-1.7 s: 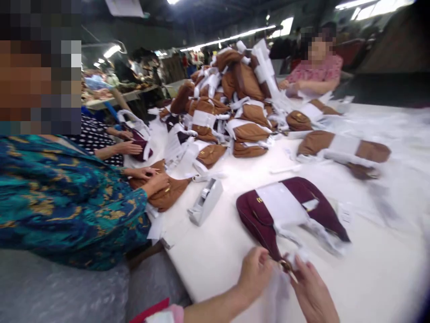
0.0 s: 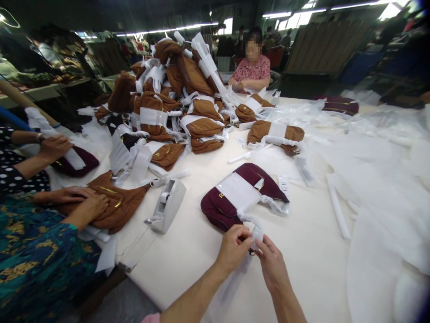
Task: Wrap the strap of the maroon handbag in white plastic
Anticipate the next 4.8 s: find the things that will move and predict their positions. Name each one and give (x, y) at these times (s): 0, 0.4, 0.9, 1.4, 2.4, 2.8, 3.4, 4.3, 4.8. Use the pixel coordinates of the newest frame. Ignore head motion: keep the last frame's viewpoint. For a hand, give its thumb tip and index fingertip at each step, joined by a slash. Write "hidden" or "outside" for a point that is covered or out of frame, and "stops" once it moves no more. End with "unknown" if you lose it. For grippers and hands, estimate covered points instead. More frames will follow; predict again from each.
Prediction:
white plastic strap wrap: (254, 231) (255, 236) (257, 231) (258, 232) (250, 233) (256, 236) (255, 242) (248, 245) (247, 247)
left hand: (254, 241)/(253, 235) (253, 237)/(254, 237) (255, 233)/(257, 235) (256, 237)/(257, 239) (248, 239)/(249, 235) (249, 235)/(252, 233) (252, 243)/(257, 239) (248, 244)/(254, 241) (246, 245)/(250, 243)
right hand: (258, 239)/(254, 227) (259, 243)/(251, 231) (259, 235)/(252, 235) (260, 240)/(254, 232) (247, 239)/(255, 229) (259, 244)/(260, 236) (260, 242)/(255, 237) (251, 241)/(254, 245) (250, 243)/(252, 246)

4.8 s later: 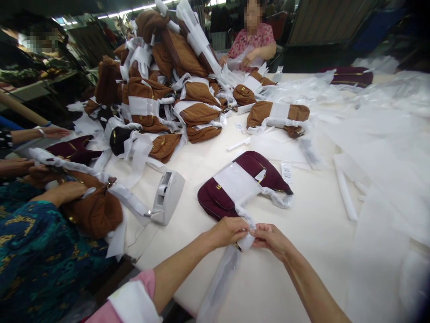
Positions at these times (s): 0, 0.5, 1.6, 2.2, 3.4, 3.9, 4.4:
white plastic strap wrap: (247, 235) (247, 228) (250, 217) (253, 218) (257, 220) (260, 219) (265, 215)
right hand: (251, 231)/(253, 234) (249, 219)/(254, 224) (252, 224)/(255, 206) (256, 227)/(262, 207) (259, 229)/(262, 207) (261, 225)/(269, 207) (262, 226)/(268, 206)

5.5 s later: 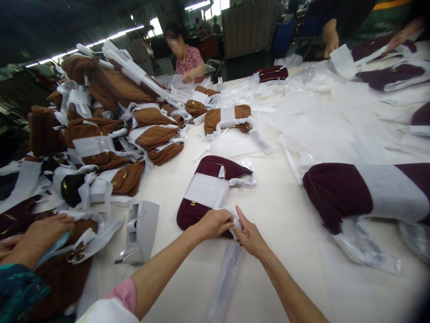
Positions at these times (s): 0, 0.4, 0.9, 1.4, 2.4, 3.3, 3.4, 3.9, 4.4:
white plastic strap wrap: (235, 220) (234, 219) (235, 221) (235, 221) (234, 219) (228, 219) (234, 219) (236, 221) (233, 230)
left hand: (232, 225)/(231, 225) (229, 219)/(230, 220) (231, 225)/(231, 226) (235, 233)/(234, 225) (231, 223)/(233, 223) (233, 224)/(230, 229) (234, 223)/(229, 228) (241, 228)/(228, 213) (237, 239)/(237, 230)
right hand: (235, 227)/(238, 207) (234, 222)/(238, 207) (237, 224)/(241, 209) (238, 225)/(243, 211) (236, 225)/(240, 214) (233, 224)/(229, 218) (234, 221)/(229, 218) (243, 225)/(244, 220) (240, 237)/(242, 233)

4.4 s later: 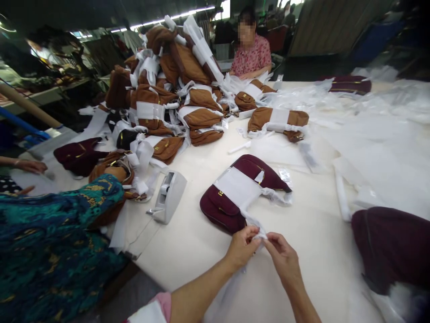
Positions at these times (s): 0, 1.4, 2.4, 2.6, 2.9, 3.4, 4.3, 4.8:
white plastic strap wrap: (258, 231) (239, 232) (253, 233) (256, 236) (257, 235) (256, 233) (262, 230) (264, 234)
left hand: (262, 242)/(262, 233) (240, 237)/(243, 231) (251, 235)/(252, 236) (253, 244)/(252, 246) (254, 239)/(255, 237) (254, 255)/(253, 250) (264, 240)/(259, 239) (266, 253)/(260, 248)
right hand: (266, 241)/(266, 238) (246, 234)/(240, 230) (256, 235)/(255, 223) (253, 241)/(260, 224) (259, 235)/(259, 222) (255, 235)/(257, 219) (270, 242)/(270, 224) (270, 245)/(271, 223)

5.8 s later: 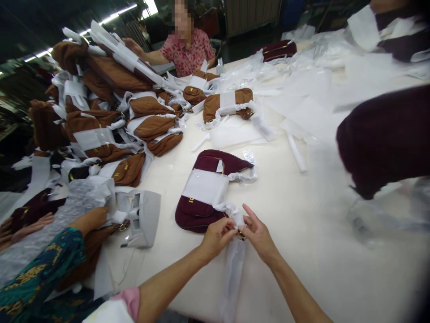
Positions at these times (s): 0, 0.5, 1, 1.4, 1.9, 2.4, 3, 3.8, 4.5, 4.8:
white plastic strap wrap: (237, 218) (239, 219) (242, 214) (244, 214) (259, 204) (251, 209) (247, 212) (243, 209) (242, 215) (239, 217)
left hand: (237, 232)/(236, 229) (235, 235)/(236, 233) (244, 230)/(244, 229) (242, 229)/(243, 225) (248, 233)/(249, 228) (251, 220)/(253, 218) (238, 214)/(244, 217) (241, 216)/(241, 211) (242, 229)/(243, 230) (242, 237)/(238, 233)
right hand: (241, 227)/(244, 206) (240, 227)/(240, 208) (245, 218)/(244, 206) (246, 222)/(249, 206) (262, 205)/(264, 197) (256, 215)/(257, 207) (256, 222)/(256, 217) (254, 220)/(251, 217) (247, 226)/(253, 207) (242, 230)/(251, 211)

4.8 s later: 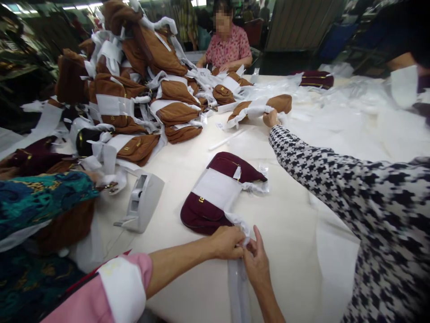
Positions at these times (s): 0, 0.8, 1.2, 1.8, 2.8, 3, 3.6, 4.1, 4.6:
white plastic strap wrap: (244, 231) (244, 227) (245, 233) (237, 221) (253, 223) (252, 228) (249, 231) (244, 233) (243, 230)
left hand: (243, 252)/(240, 247) (244, 238)/(247, 239) (245, 221)/(242, 230) (242, 232)/(240, 239) (244, 237)/(239, 250) (245, 272)/(253, 262) (248, 232)/(243, 226) (237, 234)/(242, 230) (235, 236)/(244, 227)
right hand: (244, 246)/(256, 228) (247, 237)/(251, 223) (243, 237)/(249, 222) (242, 227)/(243, 218) (257, 220)/(256, 215) (264, 231)/(258, 224) (253, 232)/(249, 223) (245, 237)/(248, 222) (249, 234)/(248, 223)

